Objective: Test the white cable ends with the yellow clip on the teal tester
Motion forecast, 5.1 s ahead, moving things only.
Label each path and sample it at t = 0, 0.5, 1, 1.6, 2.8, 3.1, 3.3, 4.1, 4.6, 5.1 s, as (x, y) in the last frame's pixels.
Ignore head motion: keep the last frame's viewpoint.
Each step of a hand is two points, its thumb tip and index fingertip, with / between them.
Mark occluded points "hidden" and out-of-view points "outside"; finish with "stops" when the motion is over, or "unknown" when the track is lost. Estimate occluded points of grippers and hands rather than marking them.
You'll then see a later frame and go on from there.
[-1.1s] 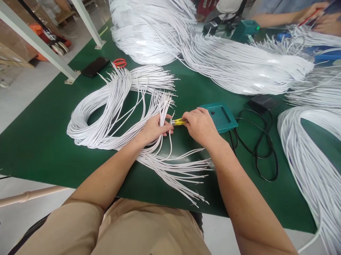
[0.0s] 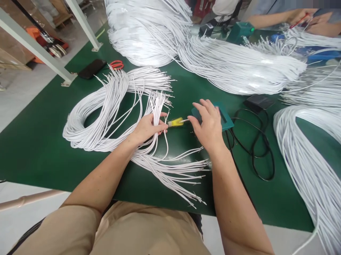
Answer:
bunch of white cables: (157, 116) (156, 115) (161, 117) (163, 120) stops
left hand: (169, 126)/(167, 117) (167, 122)/(168, 119) (172, 127)/(171, 122) (175, 131)/(169, 126) (174, 128)/(173, 115) (174, 129)/(177, 116) (175, 130)/(177, 118) (172, 127)/(172, 118) (169, 128)/(168, 119) (170, 130)/(167, 123)
right hand: (191, 115)/(192, 106) (161, 156)/(164, 164) (173, 122)/(176, 127) (176, 119)/(176, 123) (177, 117)/(174, 122) (176, 122)/(174, 125) (178, 117)/(177, 125) (176, 123)/(173, 128) (185, 122)/(180, 121) (184, 120)/(181, 123)

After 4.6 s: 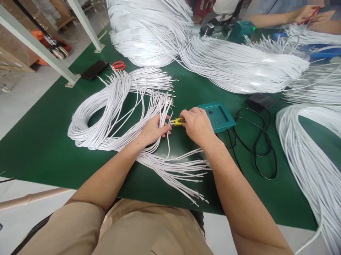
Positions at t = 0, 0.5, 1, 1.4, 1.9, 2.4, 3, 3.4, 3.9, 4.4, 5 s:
left hand: (171, 128)/(170, 119) (172, 130)/(169, 122) (171, 129)/(167, 125) (171, 129)/(168, 121) (173, 126)/(172, 118) (174, 129)/(176, 115) (174, 128)/(175, 116) (175, 130)/(175, 123) (175, 130)/(176, 120) (173, 126)/(173, 116) (171, 128)/(172, 118)
right hand: (187, 121)/(182, 120) (186, 120)/(182, 122) (185, 120)/(182, 122) (198, 113)/(204, 102) (192, 116)/(186, 118) (182, 117)/(177, 122) (183, 120)/(181, 121) (180, 123)/(178, 126) (180, 122)/(177, 124) (181, 122)/(178, 125) (181, 121)/(178, 120)

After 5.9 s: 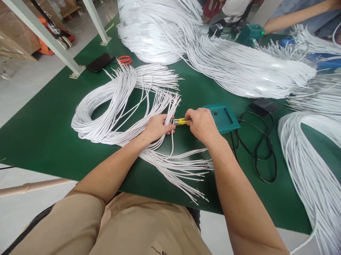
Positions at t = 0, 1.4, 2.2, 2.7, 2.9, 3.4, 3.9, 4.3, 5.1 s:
left hand: (175, 127)/(175, 119) (179, 127)/(178, 120) (184, 133)/(178, 126) (183, 126)/(176, 123) (183, 126)/(175, 124) (181, 126)/(175, 125) (180, 125)/(173, 122) (180, 124)/(181, 113) (177, 123)/(177, 114)
right hand: (191, 120)/(186, 120) (180, 131)/(180, 138) (181, 121)/(184, 121) (186, 119)/(184, 123) (185, 121)/(182, 115) (185, 120)/(183, 119) (186, 118)/(182, 117) (185, 121)/(183, 125) (189, 116)/(185, 116)

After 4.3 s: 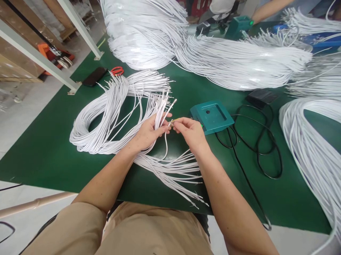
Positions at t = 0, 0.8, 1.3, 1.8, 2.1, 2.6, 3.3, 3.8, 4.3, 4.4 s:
left hand: (170, 127)/(170, 116) (168, 126)/(168, 117) (170, 125)/(168, 119) (168, 127)/(166, 120) (168, 128)/(166, 121) (169, 129)/(167, 123) (167, 123)/(165, 115) (173, 133)/(168, 128) (172, 128)/(163, 127) (172, 127)/(163, 127)
right hand: (175, 124)/(173, 127) (180, 117)/(176, 118) (170, 118)/(172, 123) (183, 122)/(178, 123) (184, 120)/(179, 123) (188, 113)/(189, 105) (155, 153)/(158, 156) (176, 115)/(179, 121) (177, 112)/(176, 121) (176, 112)/(175, 119)

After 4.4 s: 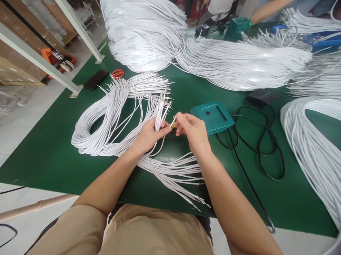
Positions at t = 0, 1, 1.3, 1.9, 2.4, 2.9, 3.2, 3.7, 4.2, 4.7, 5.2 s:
left hand: (172, 129)/(163, 129) (176, 131)/(166, 132) (174, 128)/(163, 129) (170, 127)/(171, 118) (168, 129)/(168, 119) (169, 132)/(168, 124) (170, 132)/(168, 124) (167, 129)/(165, 121) (169, 127)/(166, 115) (172, 133)/(170, 127) (174, 131)/(165, 129)
right hand: (175, 113)/(175, 121) (176, 113)/(174, 125) (175, 116)/(171, 124) (174, 122)/(172, 129) (181, 122)/(179, 124) (183, 121)/(179, 124) (183, 118)/(181, 116) (192, 112)/(195, 101) (164, 151)/(165, 155) (177, 121)/(178, 127) (170, 122)/(173, 125)

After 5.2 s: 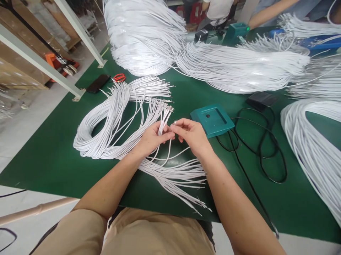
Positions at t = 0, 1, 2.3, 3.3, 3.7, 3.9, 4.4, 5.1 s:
left hand: (175, 134)/(166, 132) (175, 134)/(166, 134) (175, 133)/(175, 120) (170, 135)/(168, 125) (169, 136)/(167, 128) (171, 136)/(167, 128) (168, 135)/(167, 123) (168, 127)/(169, 126)
right hand: (171, 125)/(174, 128) (176, 125)/(177, 129) (175, 125)/(174, 130) (184, 125)/(180, 126) (184, 124)/(181, 127) (184, 123)/(183, 120) (189, 117)/(190, 108) (165, 161)/(167, 168)

